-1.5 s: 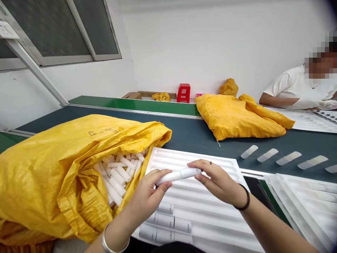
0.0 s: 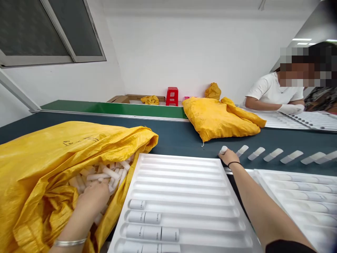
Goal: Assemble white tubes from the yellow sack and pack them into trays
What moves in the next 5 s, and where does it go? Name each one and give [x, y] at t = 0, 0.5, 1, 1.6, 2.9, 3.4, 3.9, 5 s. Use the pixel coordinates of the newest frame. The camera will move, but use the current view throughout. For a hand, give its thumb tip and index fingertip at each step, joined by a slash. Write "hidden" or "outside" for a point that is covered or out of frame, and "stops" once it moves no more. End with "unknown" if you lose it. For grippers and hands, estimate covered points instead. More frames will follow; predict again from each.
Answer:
white plastic tube: [222, 153] [279, 160] stops
white plastic tube: hidden [124, 173] [117, 187] hidden [218, 147] [261, 160] stops
white plastic tube: hidden hidden hidden hidden hidden [100, 195] [87, 196] hidden
white printed sleeve cap: [224, 149] [288, 155] stops
white printed sleeve cap: [170, 234] [170, 234] [168, 236] [173, 210] [218, 143] [258, 153] stops
white printed sleeve cap: [152, 249] [152, 249] [152, 249] [152, 249] hidden hidden outside hidden
left hand: [108, 185]/[110, 181] [123, 176]/[126, 171] [143, 179]/[134, 167] [148, 184]/[142, 181] [112, 194]/[116, 180] [97, 197]/[108, 191] [117, 183]/[117, 174] [163, 201]/[165, 179]
right hand: [216, 146]/[215, 149] [191, 185]/[192, 191] [180, 239]/[174, 233] [179, 215]/[174, 206] [212, 148]/[211, 147] [198, 180]/[194, 181] [159, 238]/[157, 244] [182, 196]/[172, 186]

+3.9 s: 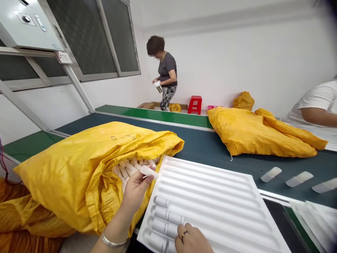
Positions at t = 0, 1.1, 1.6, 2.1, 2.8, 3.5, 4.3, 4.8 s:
white plastic tube: [149, 172] [210, 191] [271, 169] [324, 184] stops
white plastic tube: hidden hidden hidden hidden [192, 178] [224, 183] [231, 182] [240, 157]
white printed sleeve cap: [173, 247] hidden [274, 165] [336, 179] stops
white printed sleeve cap: outside outside outside outside [209, 194] [222, 186] [232, 183] [253, 163]
left hand: [153, 174]/[151, 167] [194, 199]/[196, 180] unknown
right hand: [180, 241]/[179, 246] [213, 199]/[204, 187] [255, 165]/[254, 163] [237, 195]/[237, 200] [207, 208]/[202, 200] [215, 192]/[207, 182] [212, 197]/[203, 181] [233, 170]/[230, 167]

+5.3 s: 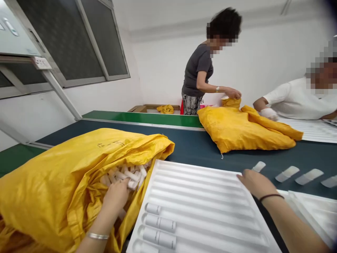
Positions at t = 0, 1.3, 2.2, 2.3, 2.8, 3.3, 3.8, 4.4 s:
white plastic tube: [130, 184] [148, 190] [156, 202] [164, 198] [259, 160] [252, 173] stops
white plastic tube: hidden hidden hidden hidden hidden hidden [131, 186] [166, 196]
white printed sleeve cap: [167, 225] [180, 185] [182, 193] [185, 192] [261, 158] [258, 168] stops
white printed sleeve cap: [167, 241] [167, 241] [167, 241] [167, 241] [167, 241] [167, 241] [173, 205] [181, 194]
left hand: [129, 186]/[132, 180] [160, 183]/[152, 179] [180, 197]/[179, 188] [182, 199]/[182, 190] unknown
right hand: [227, 179]/[229, 180] [186, 188]/[183, 180] [199, 188]/[192, 180] [200, 192]/[193, 183] [241, 161]/[242, 159] [233, 176]/[237, 178] [177, 211]/[171, 200] [194, 200]/[184, 191]

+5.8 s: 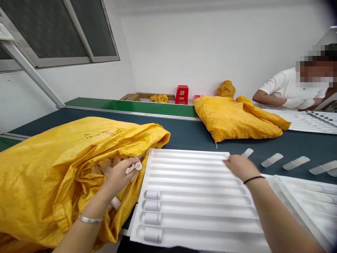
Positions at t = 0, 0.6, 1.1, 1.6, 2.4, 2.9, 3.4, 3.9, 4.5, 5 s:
white plastic tube: [134, 168] [125, 175] hidden [156, 192] [243, 158] [258, 164] stops
white plastic tube: hidden hidden hidden hidden hidden [144, 168] [161, 175] [169, 177] [170, 178] [176, 182]
white printed sleeve cap: [153, 195] [161, 175] [181, 174] [178, 185] [247, 153] [267, 158] stops
white printed sleeve cap: [152, 206] [152, 206] [152, 206] [152, 206] [152, 206] [149, 210] [182, 171] [187, 174] [187, 175] [186, 177]
left hand: [138, 168]/[140, 162] [139, 170]/[136, 164] [160, 181]/[161, 170] [169, 187]/[173, 176] unknown
right hand: [212, 161]/[214, 171] [163, 180]/[161, 175] [192, 175]/[182, 166] [192, 184]/[184, 174] [239, 159]/[243, 161] [156, 217]/[155, 212] [192, 175]/[184, 167] [193, 174]/[188, 168] [192, 181]/[186, 166] [193, 174]/[188, 169]

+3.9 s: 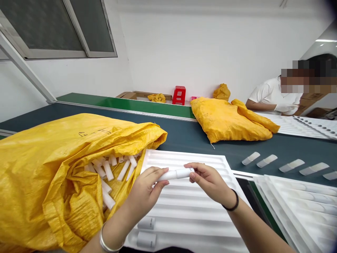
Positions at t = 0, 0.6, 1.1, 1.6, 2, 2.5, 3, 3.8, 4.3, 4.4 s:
white plastic tube: [167, 175] [169, 176] [173, 180] [262, 158] stops
white plastic tube: hidden hidden hidden [124, 169] [140, 173] [154, 182] [160, 186] [171, 178] [177, 178] [177, 178]
white printed sleeve cap: [184, 172] [185, 173] [183, 176] [270, 153] stops
white printed sleeve cap: [146, 223] [146, 223] [146, 223] [146, 223] [143, 222] [171, 178] [176, 183] [184, 173] [190, 172] [191, 172]
left hand: [166, 180]/[170, 170] [168, 183]/[171, 171] [172, 186]/[173, 170] [123, 173]/[126, 166] [144, 177]/[145, 169] [155, 187]/[161, 175] [169, 188]/[173, 183] [171, 187]/[175, 176] stops

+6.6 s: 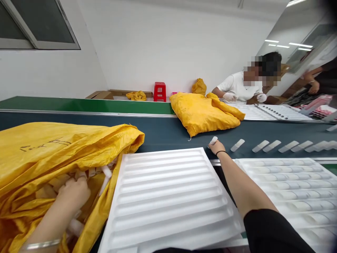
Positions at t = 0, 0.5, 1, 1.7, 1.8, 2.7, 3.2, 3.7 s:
white plastic tube: [212, 143] [217, 150] stops
white plastic tube: hidden hidden [112, 189] [110, 191] [121, 196] [149, 194] [151, 196] [154, 193]
white printed sleeve cap: [215, 139] [222, 143] stops
white printed sleeve cap: outside outside outside [137, 222] [152, 194] [164, 187] [166, 190] [167, 188]
left hand: [92, 179]/[92, 182] [94, 181]/[92, 180] [117, 192]/[115, 180] [109, 194]/[102, 184] [118, 199]/[111, 191] [144, 203]/[151, 186] [149, 202]/[157, 189] [155, 202]/[162, 189]
right hand: [205, 140]/[206, 139] [227, 175]/[222, 175] [148, 244]/[147, 235] [135, 234]/[139, 219] [152, 203]/[151, 195] [167, 189]/[162, 181] [170, 190]/[166, 187] [172, 189]/[167, 185]

